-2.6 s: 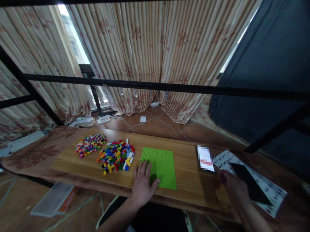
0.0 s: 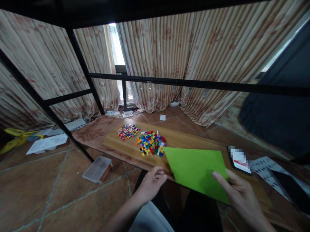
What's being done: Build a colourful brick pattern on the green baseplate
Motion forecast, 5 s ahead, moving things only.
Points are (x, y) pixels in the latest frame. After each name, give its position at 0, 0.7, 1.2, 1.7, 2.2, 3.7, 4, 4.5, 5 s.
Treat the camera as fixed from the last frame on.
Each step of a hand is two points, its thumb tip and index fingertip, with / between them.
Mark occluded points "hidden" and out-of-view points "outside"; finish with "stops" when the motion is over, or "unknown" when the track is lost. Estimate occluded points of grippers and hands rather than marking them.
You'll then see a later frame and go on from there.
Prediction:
green baseplate: (198, 169) (190, 161) (185, 158) stops
left hand: (167, 175)/(166, 172) (167, 184)/(167, 184) (175, 170)/(177, 165) (179, 169)/(179, 160) (181, 169)/(180, 159) (174, 175)/(179, 164) unknown
right hand: (212, 175)/(206, 168) (188, 169)/(189, 161) (184, 167)/(182, 159) (187, 155)/(187, 147) (183, 158)/(183, 152) (153, 149)/(152, 146) (157, 150)/(156, 148) (157, 154)/(156, 149) (166, 149)/(163, 147)

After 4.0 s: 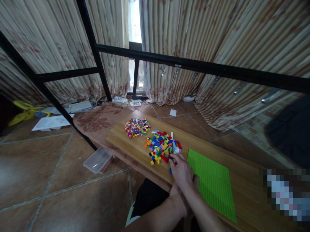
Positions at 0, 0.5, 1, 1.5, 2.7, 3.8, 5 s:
dark green brick: hidden (172, 161) (180, 161) (205, 174) (199, 163) (199, 165) (199, 167)
right hand: (171, 160)/(169, 155) (171, 163)/(169, 157) (185, 162)/(181, 157) (208, 171)/(204, 167) (203, 167)/(199, 163) (203, 169)/(199, 165) (203, 171)/(198, 166)

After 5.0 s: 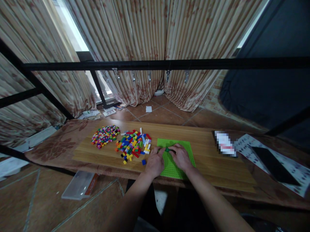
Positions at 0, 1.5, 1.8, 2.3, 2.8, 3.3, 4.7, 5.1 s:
dark green brick: (167, 150) (169, 146) (162, 146) (163, 147) (172, 152) stops
left hand: (160, 158)/(166, 149) (161, 159)/(165, 146) (159, 161)/(162, 149) (158, 163)/(161, 153) (163, 164)/(166, 158) (163, 165)/(165, 158) (167, 165)/(170, 156) (162, 165)/(169, 155)
right hand: (171, 151)/(167, 149) (176, 152)/(173, 145) (180, 160)/(176, 155) (164, 149)/(162, 147) (170, 155)/(169, 149) (170, 155)/(168, 150) stops

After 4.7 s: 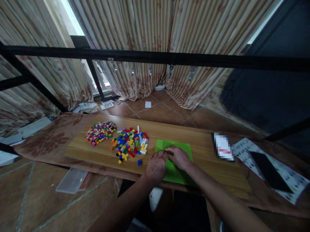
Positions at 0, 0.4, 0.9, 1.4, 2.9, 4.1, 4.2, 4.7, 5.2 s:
left hand: (163, 167)/(167, 157) (158, 166)/(166, 156) (159, 167)/(165, 156) (163, 163)/(166, 156) (156, 176)/(161, 164) (170, 193)/(171, 178) (168, 201)/(172, 186) (158, 200)/(162, 184) (158, 194)/(164, 181)
right hand: (167, 156)/(164, 151) (166, 157)/(164, 151) (167, 157)/(165, 151) (168, 157)/(164, 151) (168, 153)/(167, 148) (128, 157)/(124, 156) (126, 155)/(120, 156) (124, 159)/(120, 155) (176, 168)/(175, 163)

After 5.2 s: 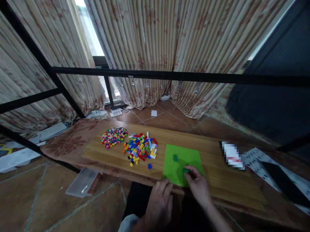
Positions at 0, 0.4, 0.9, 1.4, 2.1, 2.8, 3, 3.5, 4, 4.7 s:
dark green brick: (186, 170) (190, 170) (181, 163) (177, 165) stops
left hand: (168, 197)/(174, 185) (172, 169)/(173, 159) (170, 166)/(173, 156) (170, 167)/(174, 162) (171, 167)/(175, 162) (172, 167)/(175, 162) (173, 168)/(176, 163) stops
right hand: (186, 173)/(184, 169) (190, 172)/(187, 165) (181, 165)/(180, 162) (179, 169)/(177, 161) (178, 168)/(177, 162) (178, 166)/(177, 162) (180, 164)/(178, 162) (178, 163)/(177, 164) stops

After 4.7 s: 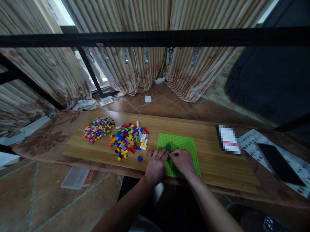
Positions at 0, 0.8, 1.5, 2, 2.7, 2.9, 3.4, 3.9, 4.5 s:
long red brick: (146, 130) (146, 130) (146, 130) (146, 130) (146, 130) (146, 130) (172, 131) (178, 144) (175, 145)
left hand: (165, 160)/(169, 153) (158, 159)/(167, 149) (180, 168)/(172, 148) (183, 172)/(173, 148) (146, 180)/(145, 164) (144, 175)/(143, 160) (140, 170)/(142, 158) (163, 152)/(163, 143) (164, 150)/(166, 141)
right hand: (170, 153)/(169, 156) (179, 153)/(177, 156) (187, 161)/(184, 163) (181, 157)/(180, 158) (148, 136)/(147, 135) (146, 131)/(147, 131) (172, 133)/(171, 133) (179, 146)/(174, 145) (177, 146)/(171, 145)

